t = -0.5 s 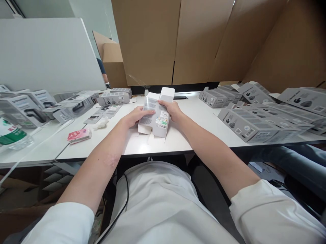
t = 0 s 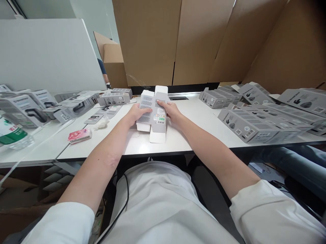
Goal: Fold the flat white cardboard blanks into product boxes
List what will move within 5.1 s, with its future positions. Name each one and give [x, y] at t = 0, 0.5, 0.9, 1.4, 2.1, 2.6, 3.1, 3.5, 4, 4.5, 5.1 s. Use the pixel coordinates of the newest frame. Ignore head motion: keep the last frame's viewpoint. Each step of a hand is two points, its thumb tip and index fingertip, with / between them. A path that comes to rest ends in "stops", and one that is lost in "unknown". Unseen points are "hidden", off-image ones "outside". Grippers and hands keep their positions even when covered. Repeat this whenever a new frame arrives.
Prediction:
white printed cardboard box blank: [154, 113] [154, 110] [154, 110] [152, 108] [150, 106] [147, 105] [147, 100] [149, 100] [146, 100] [133, 94] [147, 95]
left hand: [154, 112]/[151, 107] [154, 106]/[149, 104] [153, 107]/[149, 105] [150, 105]/[147, 104] [146, 106]/[145, 104] [145, 105]/[144, 105] [143, 97]/[141, 100] [146, 95]/[145, 102] [147, 96]/[147, 104] [127, 87]/[137, 96] [139, 87]/[147, 98]
right hand: [155, 101]/[157, 104] [152, 104]/[156, 107] [152, 105]/[156, 107] [154, 102]/[157, 107] [154, 100]/[159, 108] [149, 103]/[154, 112] [155, 99]/[156, 103] [155, 99]/[155, 100] [151, 102]/[152, 102] [150, 103]/[153, 102] [155, 99]/[161, 105]

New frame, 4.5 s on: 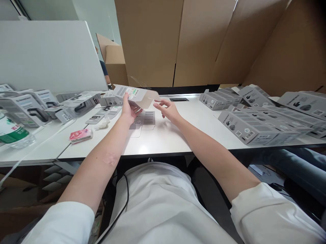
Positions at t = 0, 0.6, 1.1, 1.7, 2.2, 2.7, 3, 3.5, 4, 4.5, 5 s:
white printed cardboard box blank: [134, 95] [148, 96] [148, 94] [140, 91] [143, 93] [148, 97] [155, 95] [150, 100] [140, 93] [144, 95] [146, 96]
left hand: [128, 88]/[138, 97] [140, 88]/[148, 99] [147, 98]/[148, 100] [141, 89]/[142, 98] [145, 94]/[146, 100] [152, 102]/[152, 103] [154, 102]/[153, 102] [145, 93]/[153, 104] [134, 88]/[144, 99] [140, 90]/[148, 100] [143, 92]/[149, 102]
right hand: [151, 104]/[154, 103] [156, 100]/[162, 106] [159, 100]/[166, 106] [159, 90]/[156, 107] [161, 89]/[153, 111] [155, 99]/[154, 112] [156, 97]/[158, 106] [155, 106]/[158, 110] [151, 102]/[157, 116] [149, 103]/[154, 117] [150, 106]/[156, 117]

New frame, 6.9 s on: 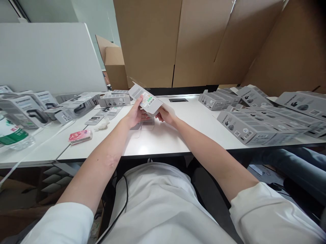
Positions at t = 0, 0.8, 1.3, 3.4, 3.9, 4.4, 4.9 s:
white printed cardboard box blank: [148, 100] [148, 99] [147, 99] [144, 96] [138, 94] stops
left hand: [143, 94]/[150, 104] [142, 93]/[150, 104] [141, 92]/[148, 103] [140, 91]/[144, 100] [135, 89]/[142, 98] [127, 87]/[139, 95] [135, 88]/[144, 96]
right hand: [153, 103]/[153, 113] [150, 106]/[156, 116] [151, 105]/[156, 119] [150, 106]/[156, 114] [148, 104]/[155, 116] [147, 107]/[150, 115] [147, 106]/[151, 117]

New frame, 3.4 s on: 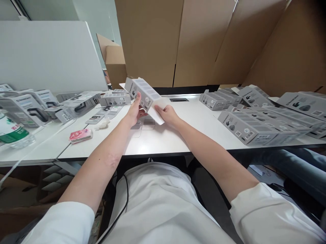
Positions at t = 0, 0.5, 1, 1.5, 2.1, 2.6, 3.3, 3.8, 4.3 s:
white printed cardboard box blank: [145, 96] [139, 93] [137, 94] [139, 94] [145, 95] [145, 94] [138, 93] [144, 97] [139, 94]
left hand: [140, 90]/[144, 99] [136, 88]/[142, 98] [128, 86]/[140, 95] [136, 87]/[145, 96] [145, 93]/[148, 102] [148, 96]/[150, 103] [134, 87]/[144, 94] [143, 92]/[149, 101] unknown
right hand: [151, 105]/[157, 114] [149, 104]/[155, 116] [148, 106]/[150, 115] [148, 105]/[151, 117] [147, 105]/[155, 119] [149, 104]/[158, 116] [149, 102]/[154, 118] stops

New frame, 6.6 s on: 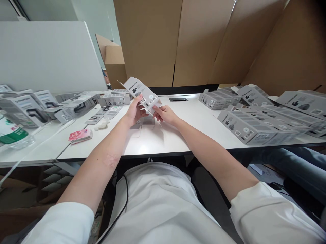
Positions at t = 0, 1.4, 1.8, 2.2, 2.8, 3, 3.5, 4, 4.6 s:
white printed cardboard box blank: [142, 95] [147, 95] [137, 91] [131, 89] [132, 87] [136, 85] [125, 93] [127, 93] [132, 93]
left hand: [141, 92]/[146, 99] [151, 99]/[151, 105] [142, 91]/[141, 99] [136, 89]/[136, 97] [139, 89]/[137, 96] [142, 91]/[141, 98] [127, 87]/[135, 97] [125, 87]/[136, 97] [131, 87]/[138, 98]
right hand: [147, 103]/[155, 118] [150, 109]/[155, 109] [152, 107]/[157, 110] [158, 106]/[160, 112] [160, 110]/[161, 113] [161, 110]/[163, 113] [154, 103]/[156, 112] [150, 100]/[152, 114] [149, 103]/[152, 116]

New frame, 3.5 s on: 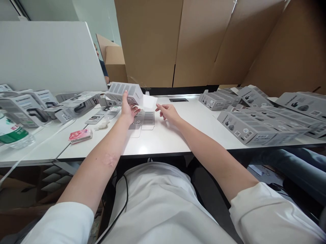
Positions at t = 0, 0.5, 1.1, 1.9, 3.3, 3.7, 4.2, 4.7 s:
white printed cardboard box blank: [126, 93] [127, 93] [133, 93] [134, 93] [135, 93] [130, 93] [135, 92] [135, 91]
left hand: [127, 87]/[135, 97] [125, 87]/[136, 98] [132, 87]/[139, 98] [135, 88]/[140, 98] [135, 88]/[141, 99] [127, 87]/[136, 97] [134, 88]/[141, 98] [134, 88]/[141, 98]
right hand: [154, 104]/[156, 112] [150, 100]/[152, 114] [149, 103]/[153, 117] [148, 105]/[154, 119] stops

